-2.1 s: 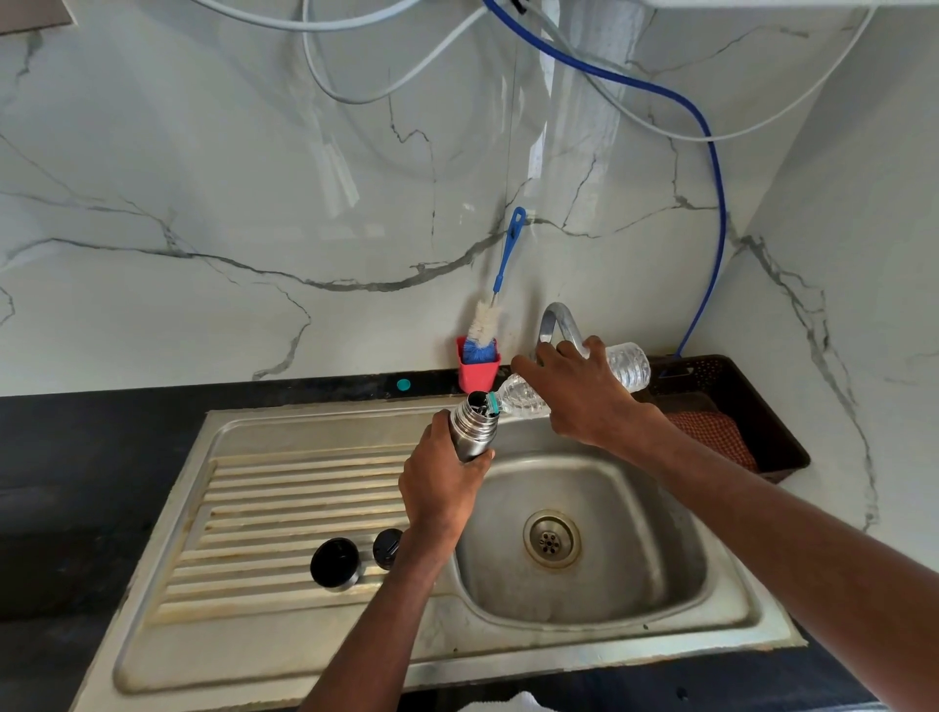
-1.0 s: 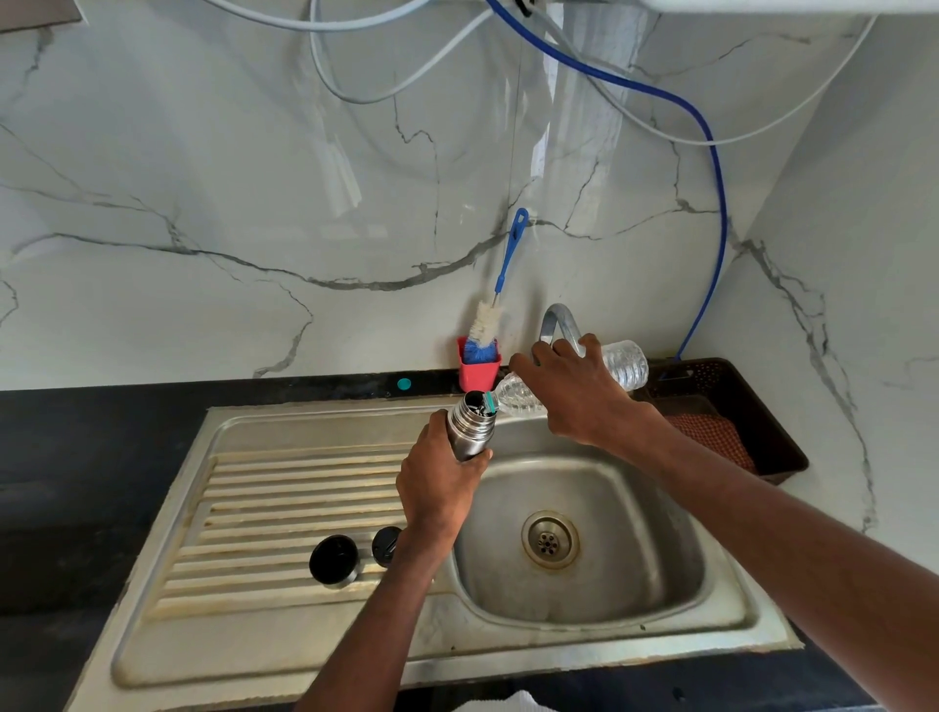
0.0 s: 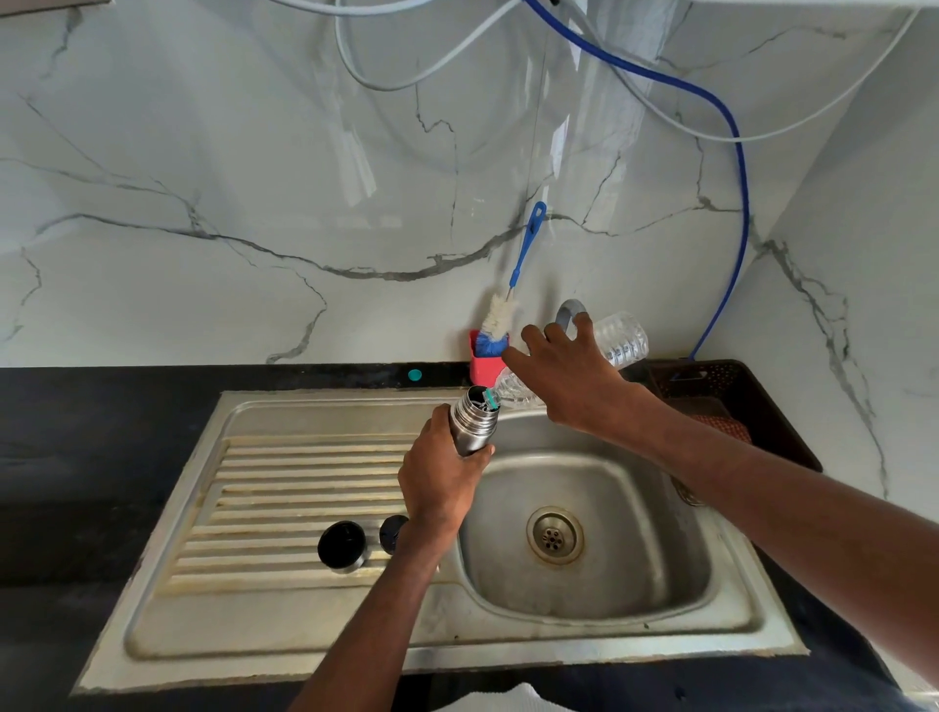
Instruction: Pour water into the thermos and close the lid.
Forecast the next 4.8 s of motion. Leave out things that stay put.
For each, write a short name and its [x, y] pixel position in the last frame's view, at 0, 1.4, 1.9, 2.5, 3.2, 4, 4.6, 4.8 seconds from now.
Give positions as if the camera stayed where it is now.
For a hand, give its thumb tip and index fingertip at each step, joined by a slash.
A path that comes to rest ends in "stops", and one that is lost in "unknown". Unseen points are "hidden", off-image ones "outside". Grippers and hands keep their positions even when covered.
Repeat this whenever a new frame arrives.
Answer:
stainless steel thermos: [469, 432] [370, 422] [318, 427] [270, 461] [260, 469] [256, 476] stops
clear plastic water bottle with green label: [574, 361] [385, 305] [367, 352] [325, 457] [333, 473] [473, 402] [475, 415] [473, 415]
left hand: [495, 444]/[461, 421] [377, 432]/[340, 413] [320, 435]/[280, 421] [283, 460]/[240, 447] [291, 460]/[220, 442] [402, 402]/[408, 400] [418, 374]/[418, 373] [412, 374]/[414, 376]
right hand: [573, 392]/[525, 354] [373, 357]/[343, 346] [358, 388]/[316, 341] [300, 454]/[336, 426] [307, 475]/[344, 435] [451, 396]/[480, 369] [456, 410]/[481, 389] [453, 412]/[478, 392]

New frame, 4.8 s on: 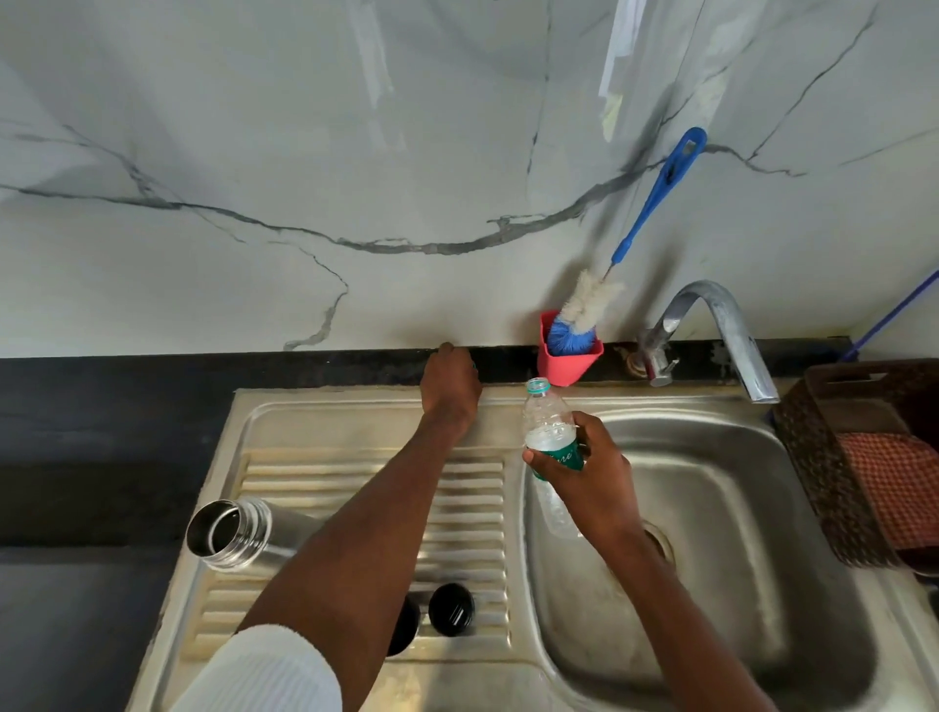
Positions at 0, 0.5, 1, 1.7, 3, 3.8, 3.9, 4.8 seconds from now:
clear plastic water bottle with green label: [555, 455] [577, 486] [616, 543] [627, 545] [591, 507] [530, 514] [513, 503] [491, 331]
small teal bottle cap: [477, 400] [489, 425] [554, 489] [511, 518] [519, 442] hidden hidden [492, 283]
left hand: [464, 368]/[465, 368] [484, 421]/[488, 408] [552, 496]/[542, 484] [512, 524]/[498, 513] [525, 516]/[529, 510] [452, 433]/[456, 466] [456, 408]/[457, 437] [444, 440]/[423, 412]
right hand: [528, 453]/[560, 417] [548, 507]/[582, 444] [583, 570]/[613, 491] [693, 556]/[687, 499] [666, 516]/[620, 544] [585, 531]/[593, 519] [541, 545]/[559, 505] [470, 362]/[507, 342]

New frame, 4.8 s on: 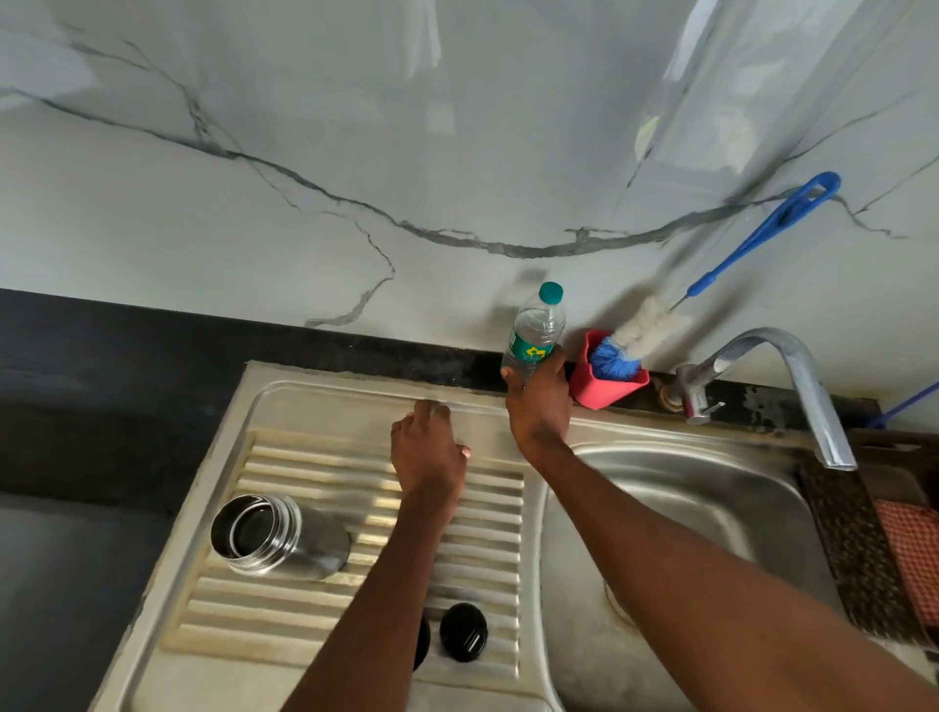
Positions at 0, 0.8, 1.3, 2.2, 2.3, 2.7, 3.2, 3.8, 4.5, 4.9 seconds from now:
stainless steel thermos: [289, 539] [289, 539] [289, 539] [289, 539] [291, 540] [316, 516] [509, 524] [638, 585] stops
black thermos stopper: [464, 631] [464, 631] [456, 625] [472, 546] [462, 524] [465, 498] [674, 476] [753, 512] [715, 539] [727, 552]
left hand: [466, 447]/[447, 415] [454, 528]/[460, 532] [346, 696]/[348, 661] [300, 591]/[233, 550] [330, 581]/[255, 521] [359, 541]/[306, 508] [566, 555]/[515, 520] [704, 643]/[639, 592] [692, 646]/[635, 585] [693, 646]/[643, 578]
right hand: [507, 370]/[547, 356] [519, 557]/[511, 548] [429, 705]/[452, 593] [436, 593]/[468, 542] [425, 580]/[460, 518] [428, 561]/[463, 481] [670, 541]/[711, 457] [785, 604]/[796, 507] [731, 595]/[742, 540] [743, 610]/[751, 550]

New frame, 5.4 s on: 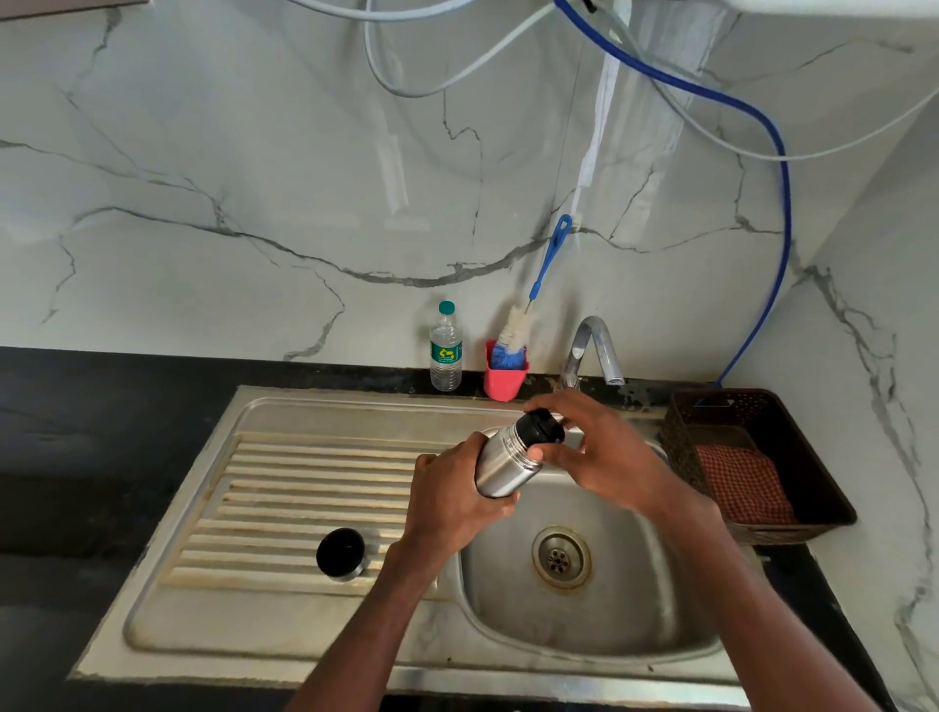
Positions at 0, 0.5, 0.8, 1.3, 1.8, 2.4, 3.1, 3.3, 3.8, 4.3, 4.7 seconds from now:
stainless steel thermos: [494, 471] [495, 473] [496, 474] [506, 479] [502, 471] [466, 473] [269, 480] [285, 479] [386, 471] [448, 479] [461, 479]
black thermos stopper: [540, 429] [539, 433] [538, 434] [558, 439] [560, 444] [504, 432] [280, 423] [297, 424] [402, 415] [467, 425] [496, 431]
steel thermos cup lid with black interior: [342, 553] [342, 553] [342, 553] [342, 553] [342, 553] [342, 553] [336, 555] [362, 522] [546, 410] [572, 425] [546, 403]
left hand: [519, 490]/[491, 452] [520, 492]/[492, 454] [519, 496]/[492, 461] [532, 509]/[517, 461] [522, 503]/[503, 452] [490, 500]/[461, 463] [302, 490]/[262, 465] [313, 492]/[278, 466] [413, 487]/[380, 462] [477, 495]/[446, 468] [486, 503]/[457, 470]
right hand: [527, 446]/[527, 411] [523, 450]/[527, 415] [524, 455]/[522, 414] [528, 430]/[556, 431] [530, 405]/[560, 440] [500, 398]/[513, 425] [330, 588]/[321, 534] [345, 531]/[382, 504] [510, 422]/[553, 394] [541, 440]/[578, 410] [533, 438]/[544, 378]

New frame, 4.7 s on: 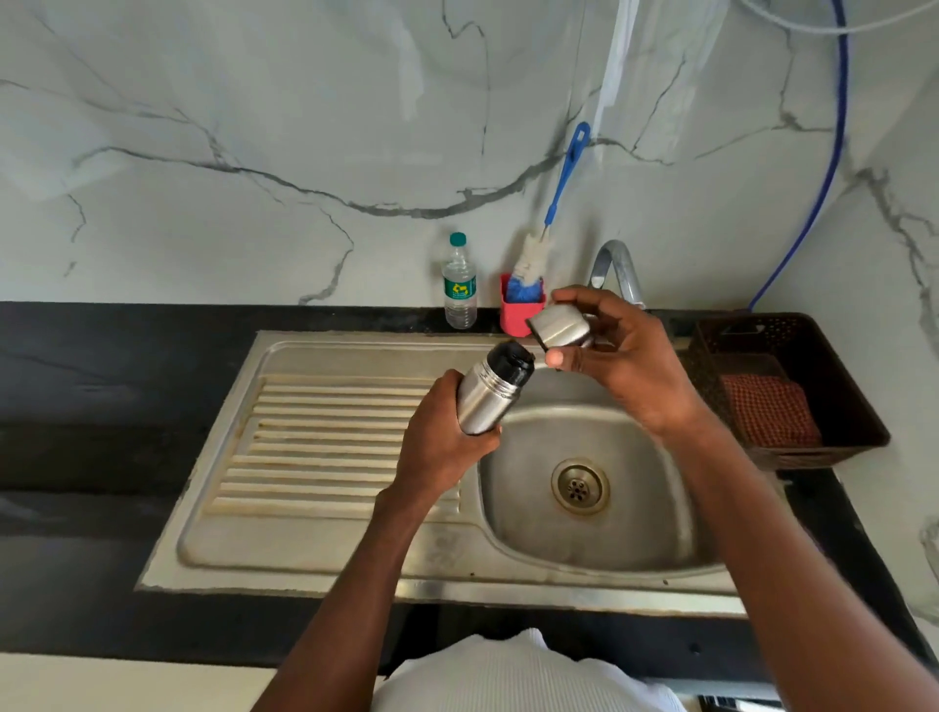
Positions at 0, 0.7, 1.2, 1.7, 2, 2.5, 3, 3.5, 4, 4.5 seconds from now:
stainless steel thermos: [477, 410] [492, 413] [495, 413] [494, 415] [495, 417] [491, 418] [480, 422] [426, 421] [328, 410] [301, 414]
steel thermos cup lid with black interior: [560, 327] [535, 370] [539, 372] [538, 378] [538, 381] [536, 381] [523, 387] [451, 384] [311, 363] [271, 375]
left hand: [502, 431]/[472, 401] [517, 441]/[492, 398] [517, 441]/[497, 398] [517, 444]/[497, 398] [519, 446]/[502, 398] [516, 448]/[496, 399] [501, 452]/[484, 406] [451, 453]/[433, 410] [366, 418]/[338, 386] [336, 418]/[310, 384]
right hand: [547, 363]/[558, 302] [550, 388]/[529, 340] [538, 385]/[534, 335] [530, 390]/[527, 348] [529, 397]/[526, 354] [514, 372]/[525, 351] [495, 360]/[528, 373] [426, 362]/[446, 373] [281, 379]/[313, 356] [252, 403]/[272, 337]

